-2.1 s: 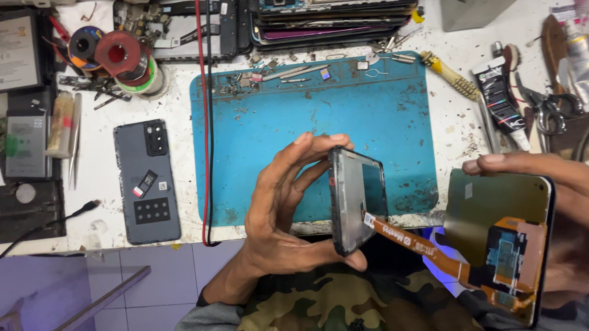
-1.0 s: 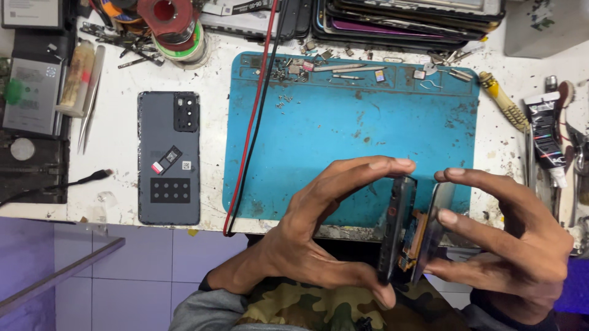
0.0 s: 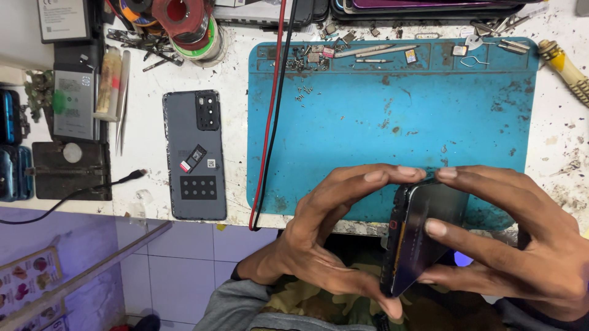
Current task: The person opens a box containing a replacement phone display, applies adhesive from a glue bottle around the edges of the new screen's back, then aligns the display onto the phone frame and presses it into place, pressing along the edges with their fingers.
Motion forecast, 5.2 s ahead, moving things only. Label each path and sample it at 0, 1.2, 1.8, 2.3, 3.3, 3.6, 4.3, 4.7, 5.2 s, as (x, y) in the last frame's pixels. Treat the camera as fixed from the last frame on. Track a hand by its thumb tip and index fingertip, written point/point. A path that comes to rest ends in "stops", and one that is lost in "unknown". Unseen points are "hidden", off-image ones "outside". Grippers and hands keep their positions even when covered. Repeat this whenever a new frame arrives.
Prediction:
black phone frame: (399, 237) (392, 237) (391, 238) (388, 240) (385, 239) (385, 236) (383, 234) (382, 232) (378, 230)
replacement phone display: (428, 234) (420, 231) (419, 233) (417, 236) (415, 234) (416, 231) (414, 229) (411, 228) (404, 226)
left hand: (382, 319)/(368, 189) (385, 316)/(384, 190) (393, 314)/(387, 190) (390, 311)/(381, 191) (386, 311)/(380, 193) (390, 307)/(379, 194) (391, 302)/(375, 191) (392, 301)/(377, 183) (384, 298)/(369, 181)
right hand: (431, 278)/(433, 222) (425, 276)/(409, 251) (421, 276)/(404, 251) (415, 274)/(401, 252) (413, 275)/(399, 249) (415, 273)/(397, 247) (412, 271)/(396, 242) (408, 270)/(394, 242) (407, 268)/(390, 240)

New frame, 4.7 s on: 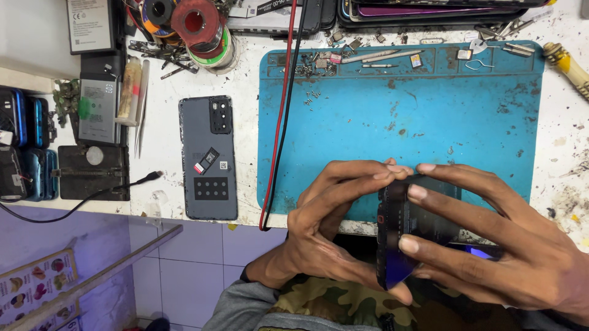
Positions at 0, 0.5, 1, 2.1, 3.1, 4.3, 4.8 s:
black phone frame: (389, 233) (386, 230) (393, 221) (409, 225) (404, 225) (438, 251) (436, 258)
replacement phone display: (419, 229) (412, 228) (399, 221) (416, 225) (410, 225) (438, 249) (436, 256)
left hand: (400, 302)/(384, 184) (393, 299)/(376, 182) (381, 300)/(351, 175) (352, 140)/(429, 145) (351, 142)/(431, 153) outside/(411, 302) outside/(410, 322)
right hand: (417, 272)/(402, 242) (416, 270)/(398, 241) (397, 263)/(398, 236) (479, 325)/(503, 287) (455, 326)/(469, 304) outside/(535, 319) outside/(514, 321)

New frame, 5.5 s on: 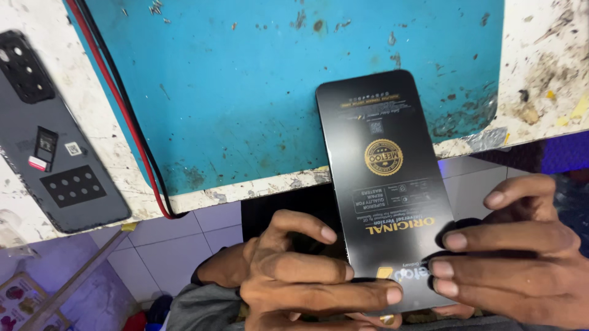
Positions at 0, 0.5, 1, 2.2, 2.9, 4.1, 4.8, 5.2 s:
black phone frame: (390, 191) (388, 190) (380, 193) (397, 181) (390, 189) (404, 167) (363, 159) (321, 156)
replacement phone display: (390, 189) (388, 188) (380, 191) (397, 179) (390, 187) (405, 163) (365, 155) (322, 153)
left hand: (386, 321)/(376, 319) (387, 317)/(353, 314) (374, 317)/(331, 310) (400, 303)/(324, 296) (382, 324)/(319, 321) (382, 245)/(293, 246) (342, 228)/(254, 249) (318, 222)/(301, 223)
right hand: (437, 304)/(443, 290) (431, 300)/(443, 294) (448, 308)/(524, 297) (454, 300)/(460, 273) (442, 313)/(450, 285) (518, 315)/(558, 196) (423, 286)/(429, 205) (430, 292)/(437, 211)

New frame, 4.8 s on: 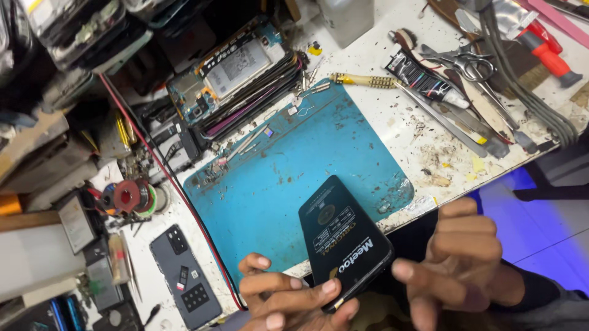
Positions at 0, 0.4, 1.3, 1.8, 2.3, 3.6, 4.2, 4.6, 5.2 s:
black phone frame: (342, 241) (332, 246) (332, 237) (346, 239) (350, 240) (343, 258) stops
replacement phone display: (342, 238) (333, 243) (332, 235) (346, 236) (349, 237) (343, 255) stops
left hand: (355, 298)/(272, 308) (347, 299)/(327, 300) (335, 296)/(266, 295) (373, 317)/(299, 310) (359, 325)/(303, 319) outside/(360, 310) outside/(356, 313) outside/(365, 320) (394, 330)/(321, 312)
right hand: outside/(400, 263) outside/(398, 265) (407, 325)/(368, 255) (366, 293)/(371, 271) (379, 302)/(378, 273) (381, 288)/(377, 263) (369, 313)/(359, 285) (377, 316)/(365, 295) (388, 301)/(405, 264)

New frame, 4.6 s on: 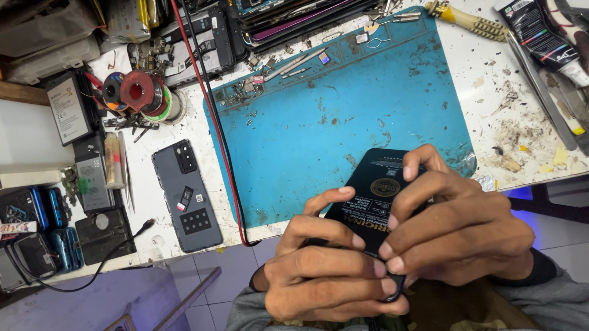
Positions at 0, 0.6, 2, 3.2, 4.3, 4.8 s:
black phone frame: (372, 219) (375, 219) (373, 216) (362, 217) (348, 220) (340, 223)
replacement phone display: (372, 216) (375, 216) (373, 213) (362, 214) (347, 217) (339, 221)
left hand: (403, 309)/(387, 286) (413, 303)/(349, 269) (410, 303)/(333, 250) (388, 276)/(336, 247) (349, 283)/(286, 251) (319, 285)/(261, 250)
right hand: (403, 286)/(396, 263) (416, 273)/(456, 242) (405, 244)/(408, 221) (389, 257)/(388, 245) (383, 234)/(389, 213) (386, 238)/(397, 211)

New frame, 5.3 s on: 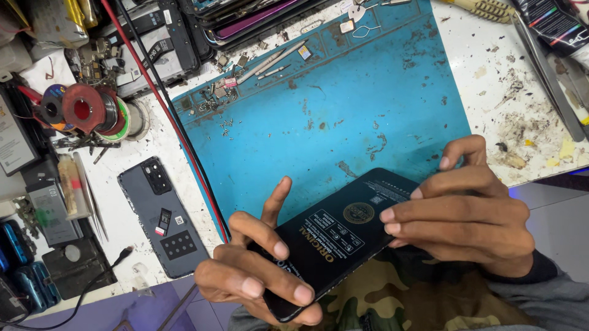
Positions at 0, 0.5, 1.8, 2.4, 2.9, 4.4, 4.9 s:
black phone frame: (336, 239) (336, 244) (340, 249) (356, 263) (355, 262) (359, 253) (344, 234)
replacement phone display: (335, 236) (335, 241) (339, 247) (356, 261) (354, 260) (358, 251) (343, 229)
left hand: (311, 305)/(251, 278) (311, 306)/(244, 286) (329, 330)/(268, 314) (289, 330)/outside (301, 323)/(298, 325) (317, 324)/(317, 318) (340, 273)/(279, 234)
right hand: (391, 240)/(395, 232) (398, 232)/(406, 220) (418, 249)/(424, 216) (425, 273)/(413, 268) (425, 274)/(406, 275) (394, 301)/(398, 254) (367, 237)/(400, 213)

